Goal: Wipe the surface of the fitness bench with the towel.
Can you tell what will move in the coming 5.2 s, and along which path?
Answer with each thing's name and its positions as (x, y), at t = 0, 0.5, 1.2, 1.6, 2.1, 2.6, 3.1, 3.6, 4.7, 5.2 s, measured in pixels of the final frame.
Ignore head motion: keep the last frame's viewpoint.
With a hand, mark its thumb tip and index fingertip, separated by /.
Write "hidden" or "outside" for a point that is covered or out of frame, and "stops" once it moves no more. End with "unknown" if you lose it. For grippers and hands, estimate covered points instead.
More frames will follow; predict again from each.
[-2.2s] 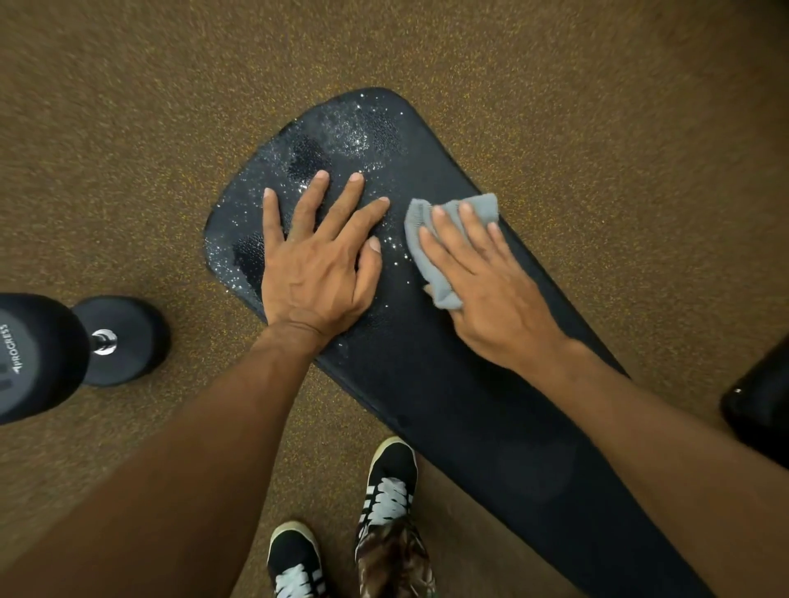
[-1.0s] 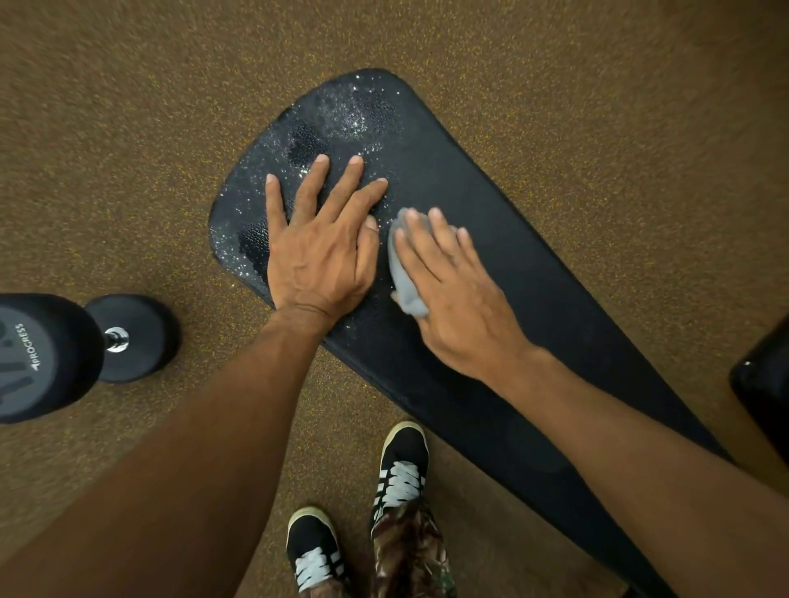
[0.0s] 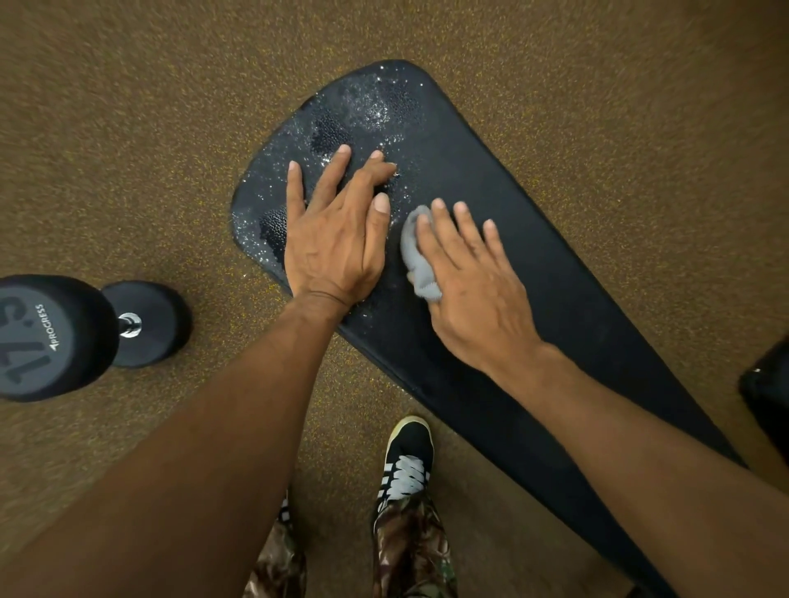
gray towel: (422, 253) (404, 251) (372, 309) (373, 327) (366, 324) (355, 315) (359, 319) (332, 315) (138, 192) (268, 218)
left hand: (373, 191)/(382, 165) (359, 183)/(375, 167) (330, 175)/(349, 170) (331, 176)/(347, 170) (338, 180)/(348, 172) (335, 169)/(343, 164) (330, 249)/(341, 224) (288, 301)/(300, 276) (135, 213)/(154, 198) (318, 246)/(278, 209)
right hand: (433, 280)/(429, 215) (402, 275)/(416, 212) (389, 342)/(376, 271) (394, 361)/(372, 291) (383, 352)/(365, 284) (362, 337)/(355, 267) (363, 273)/(347, 259) (356, 289)/(361, 246) (359, 279)/(385, 227) (366, 288)/(398, 220)

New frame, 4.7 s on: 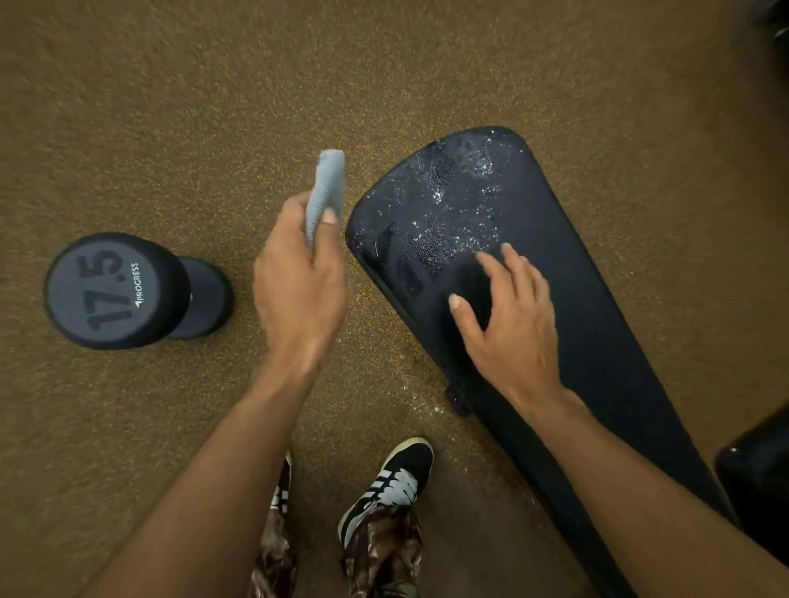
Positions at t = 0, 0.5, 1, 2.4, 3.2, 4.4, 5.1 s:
gray towel: (327, 195) (381, 231) (379, 237) (401, 263) (382, 254) (376, 216) (397, 210)
left hand: (325, 210)/(331, 201) (417, 263)/(388, 226) (381, 283)/(378, 245) (431, 294)/(419, 264) (380, 273)/(391, 237) (407, 224)/(401, 186) (433, 212)/(428, 173)

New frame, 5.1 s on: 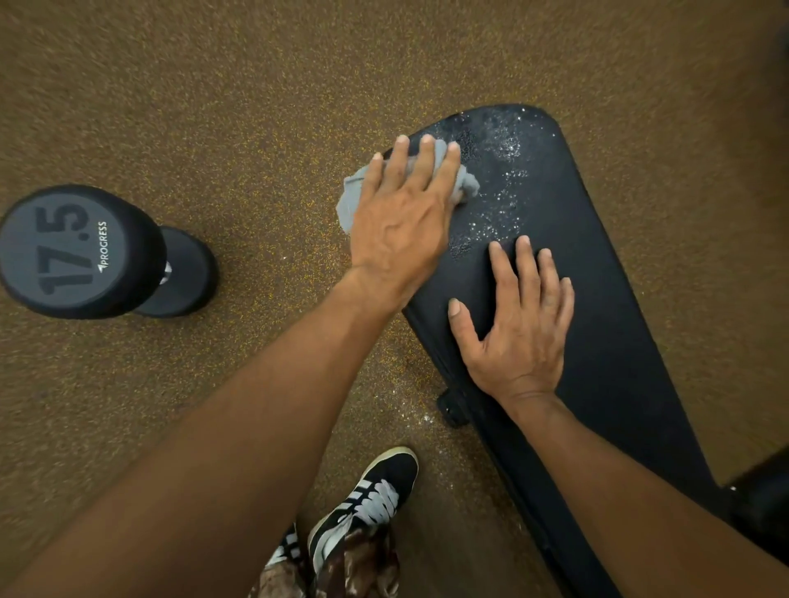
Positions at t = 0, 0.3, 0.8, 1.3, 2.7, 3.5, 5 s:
gray towel: (407, 185) (402, 205) (445, 177) (435, 188) (501, 176) (523, 186) (534, 130)
left hand: (449, 190)/(446, 146) (418, 224)/(432, 183) (468, 178)/(483, 164) (404, 126)/(454, 121) (453, 180)/(418, 143) (534, 119)/(560, 174) (450, 169)/(422, 141)
right hand: (460, 298)/(503, 245) (458, 298)/(502, 245) (458, 299)/(503, 248) (498, 270)/(503, 244) (586, 102)/(603, 111) (520, 170)/(522, 176) (492, 146)/(501, 100)

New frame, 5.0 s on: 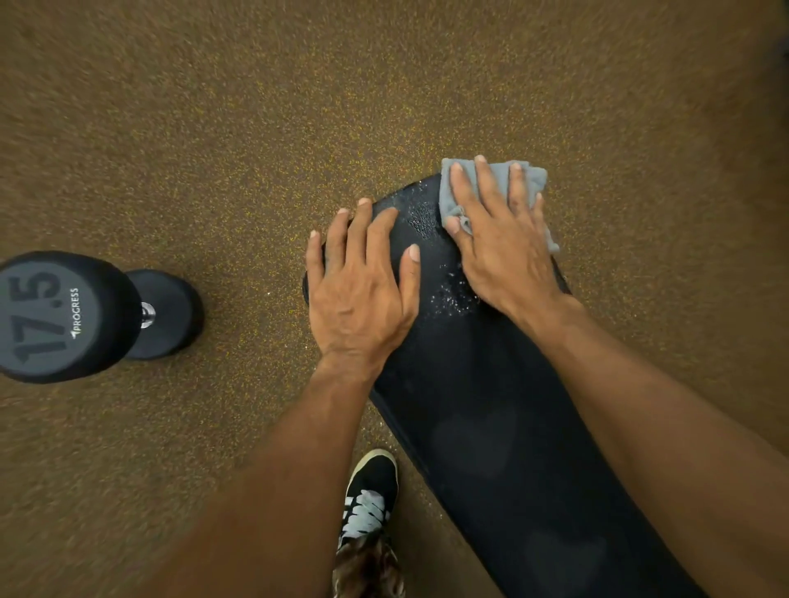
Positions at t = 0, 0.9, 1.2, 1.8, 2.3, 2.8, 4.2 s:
gray towel: (493, 200) (456, 186) (450, 173) (448, 185) (414, 187) (399, 205) (442, 245)
left hand: (406, 247)/(380, 214) (398, 247)/(376, 222) (398, 243)/(369, 216) (409, 248)/(371, 216) (414, 262)/(357, 207) (402, 258)/(342, 202) (415, 265)/(365, 208)
right hand: (451, 217)/(461, 168) (416, 216)/(414, 176) (406, 196)/(408, 165) (441, 204)/(434, 160) (391, 216)/(387, 183) (396, 249)/(382, 218) (420, 276)/(439, 210)

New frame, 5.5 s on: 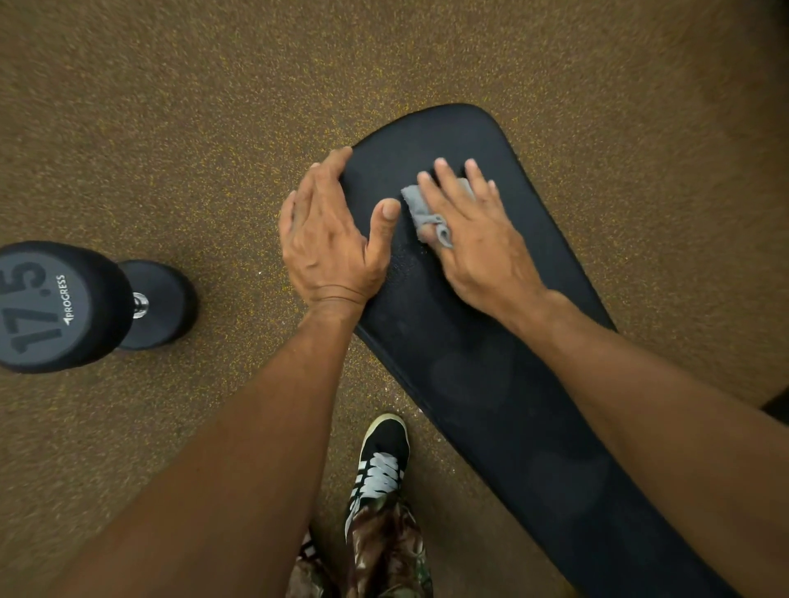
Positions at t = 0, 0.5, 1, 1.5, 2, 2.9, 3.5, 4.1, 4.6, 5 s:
gray towel: (434, 210) (414, 235) (423, 209) (396, 256) (396, 303) (406, 338) (391, 316) (518, 358) (624, 498) (568, 485)
left hand: (386, 189)/(343, 152) (358, 190)/(342, 151) (355, 190)/(343, 151) (305, 175)/(329, 153) (368, 187)/(343, 149) (418, 273)/(416, 245) (401, 287)/(411, 233) (520, 304)/(523, 276) (564, 385)/(564, 356) (572, 423)/(566, 388)
right hand: (427, 226)/(425, 177) (397, 255)/(397, 205) (408, 223)/(417, 173) (381, 282)/(362, 233) (384, 330)/(363, 278) (392, 373)/(370, 320) (384, 354)/(348, 295) (486, 365)/(521, 329) (593, 511)/(628, 471) (547, 507)/(580, 464)

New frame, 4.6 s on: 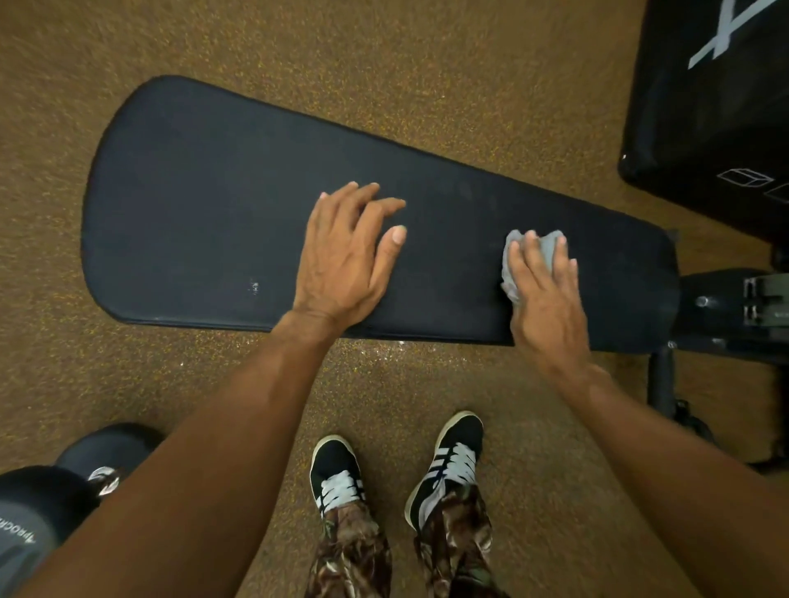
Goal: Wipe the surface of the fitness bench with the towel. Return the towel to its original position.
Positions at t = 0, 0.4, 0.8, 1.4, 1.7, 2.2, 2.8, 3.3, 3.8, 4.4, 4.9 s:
gray towel: (530, 261) (486, 288) (418, 193) (461, 309) (485, 310) (522, 327) (541, 293) (599, 304) (650, 317) outside outside
left hand: (396, 223)/(391, 205) (425, 244)/(415, 226) (265, 175)/(279, 166) (343, 251)/(344, 244) (464, 280)/(460, 250) (519, 257)/(510, 280) (498, 265)/(493, 245) (533, 309)/(523, 311) (608, 302)/(580, 289) (774, 299)/(777, 323) outside
right hand: (522, 289)/(517, 241) (488, 317)/(480, 267) (394, 214)/(405, 177) (460, 344)/(437, 297) (523, 277)/(493, 271) (584, 280)/(551, 291) (587, 257)/(594, 275) (697, 239)/(657, 248) (759, 287)/(744, 313) outside outside

